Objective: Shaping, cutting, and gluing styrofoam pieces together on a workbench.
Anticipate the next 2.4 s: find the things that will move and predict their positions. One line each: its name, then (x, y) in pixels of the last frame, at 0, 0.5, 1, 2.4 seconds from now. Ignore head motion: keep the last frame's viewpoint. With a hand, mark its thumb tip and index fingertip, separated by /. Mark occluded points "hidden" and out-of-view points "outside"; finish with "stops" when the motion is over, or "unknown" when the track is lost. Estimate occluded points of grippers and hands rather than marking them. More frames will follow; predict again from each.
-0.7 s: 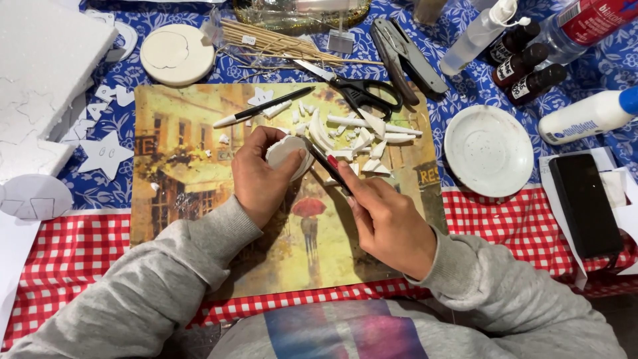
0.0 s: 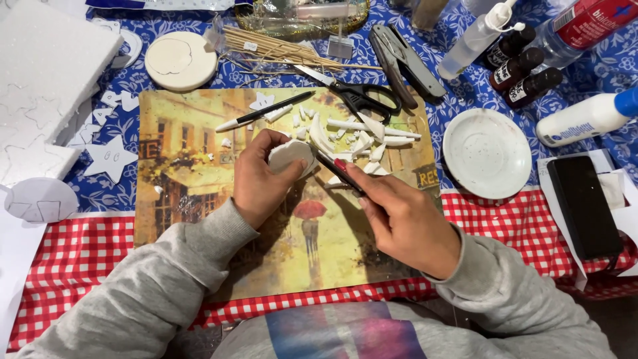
right hand: (364, 203)/(347, 161) (374, 207)/(364, 171) (367, 213)/(356, 176) (358, 214)/(346, 173)

